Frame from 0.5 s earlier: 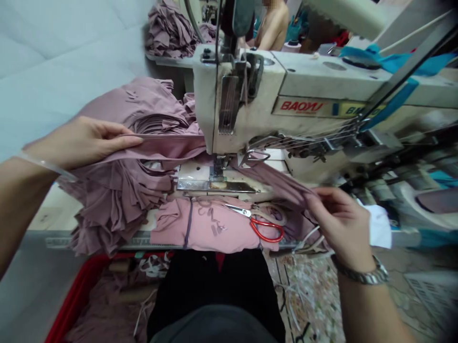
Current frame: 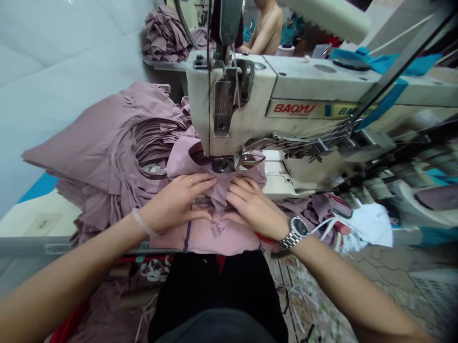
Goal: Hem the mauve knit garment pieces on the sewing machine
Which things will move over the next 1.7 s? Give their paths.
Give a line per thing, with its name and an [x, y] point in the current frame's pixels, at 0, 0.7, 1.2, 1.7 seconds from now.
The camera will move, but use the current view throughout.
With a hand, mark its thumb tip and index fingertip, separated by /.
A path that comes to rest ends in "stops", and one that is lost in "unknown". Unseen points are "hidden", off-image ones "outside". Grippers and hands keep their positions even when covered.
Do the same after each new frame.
right hand: [224, 210]/[224, 198] [226, 196]/[218, 184] [222, 199]/[216, 191] [219, 196]/[216, 178]

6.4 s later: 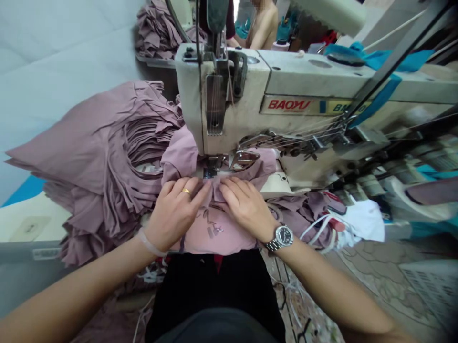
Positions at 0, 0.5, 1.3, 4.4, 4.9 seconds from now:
right hand: [222, 198]/[219, 188] [219, 199]/[214, 185] [215, 193]/[211, 177] [297, 193]/[294, 195] [232, 199]/[222, 184]

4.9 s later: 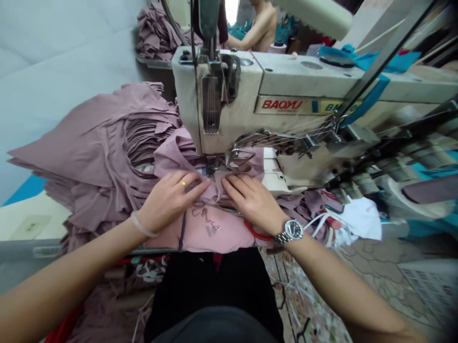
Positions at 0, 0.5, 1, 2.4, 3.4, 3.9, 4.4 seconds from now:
red-handled scissors: [249, 227] [249, 227] [244, 220] [239, 249] [242, 248] [235, 215] [232, 218]
mauve knit garment piece: [179, 158] [178, 161] [176, 163] [178, 171] [179, 170] [150, 144] [179, 160]
left hand: [199, 195]/[210, 181] [199, 198]/[209, 185] [201, 201]/[196, 210] [204, 222]/[202, 235] [217, 216]/[215, 224] [117, 148]/[152, 156] [195, 196]/[205, 181]
right hand: [230, 197]/[221, 182] [225, 204]/[225, 185] [267, 227]/[255, 210] [241, 259]/[223, 261] [221, 261]/[238, 249] [242, 224]/[242, 213] [230, 197]/[219, 182]

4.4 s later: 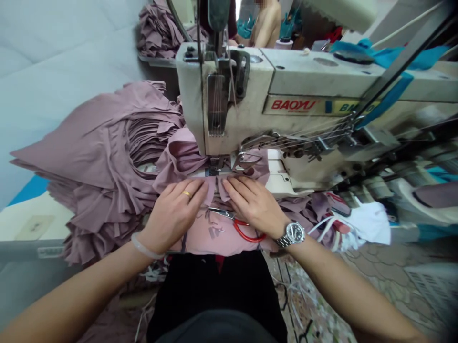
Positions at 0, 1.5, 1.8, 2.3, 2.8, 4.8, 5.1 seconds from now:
left hand: [198, 199]/[209, 183] [205, 195]/[213, 178] [204, 195]/[212, 179] [206, 194]/[212, 184] [209, 188]/[212, 177] [110, 158]/[108, 155] unknown
right hand: [234, 200]/[222, 185] [215, 198]/[214, 180] [215, 194]/[213, 177] [218, 191]/[212, 182] [222, 187]/[214, 176] [308, 178]/[298, 176] [308, 179]/[280, 175]

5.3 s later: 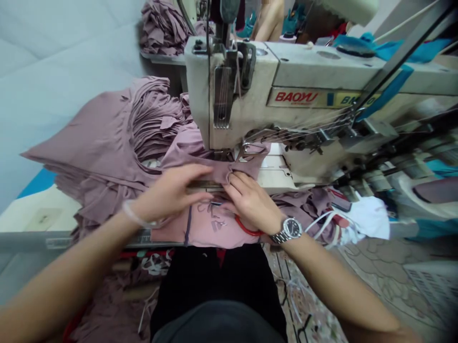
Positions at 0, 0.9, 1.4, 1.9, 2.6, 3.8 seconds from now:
mauve knit garment piece: [193, 160] [187, 157] [187, 157] [189, 155] [189, 152] [189, 151]
left hand: [201, 183]/[207, 166] [205, 192]/[215, 178] [207, 194]/[218, 182] [206, 192]/[217, 176] [207, 188]/[216, 173] [211, 183]/[215, 173]
right hand: [227, 198]/[222, 186] [236, 193]/[228, 178] [226, 193]/[221, 175] [225, 193]/[220, 175] [221, 191]/[217, 175] [223, 179]/[216, 172]

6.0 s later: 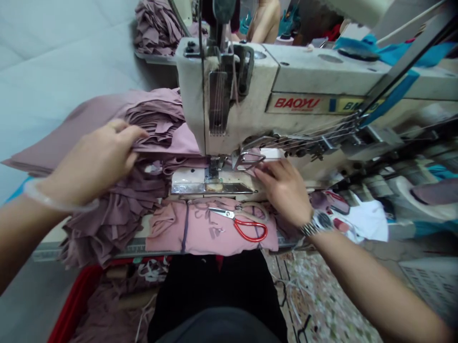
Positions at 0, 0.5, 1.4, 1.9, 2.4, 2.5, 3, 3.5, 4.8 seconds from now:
mauve knit garment piece: [175, 153] [185, 158] [181, 166] [181, 165] [180, 164] [181, 165] [181, 162] [182, 161] [186, 160]
left hand: [141, 147]/[147, 136] [147, 165]/[146, 163] [196, 199]/[210, 190] [201, 197]/[213, 183] [199, 197]/[212, 182] [200, 197]/[212, 182] [204, 195]/[211, 181] [210, 193]/[212, 181] [179, 117]/[172, 121]
right hand: [261, 176]/[254, 169] [287, 192]/[284, 189] [237, 195]/[224, 184] [223, 197]/[218, 183] [219, 202]/[214, 184] [219, 202]/[214, 183] [217, 193]/[213, 177] [218, 189]/[213, 180] [236, 174]/[229, 172]

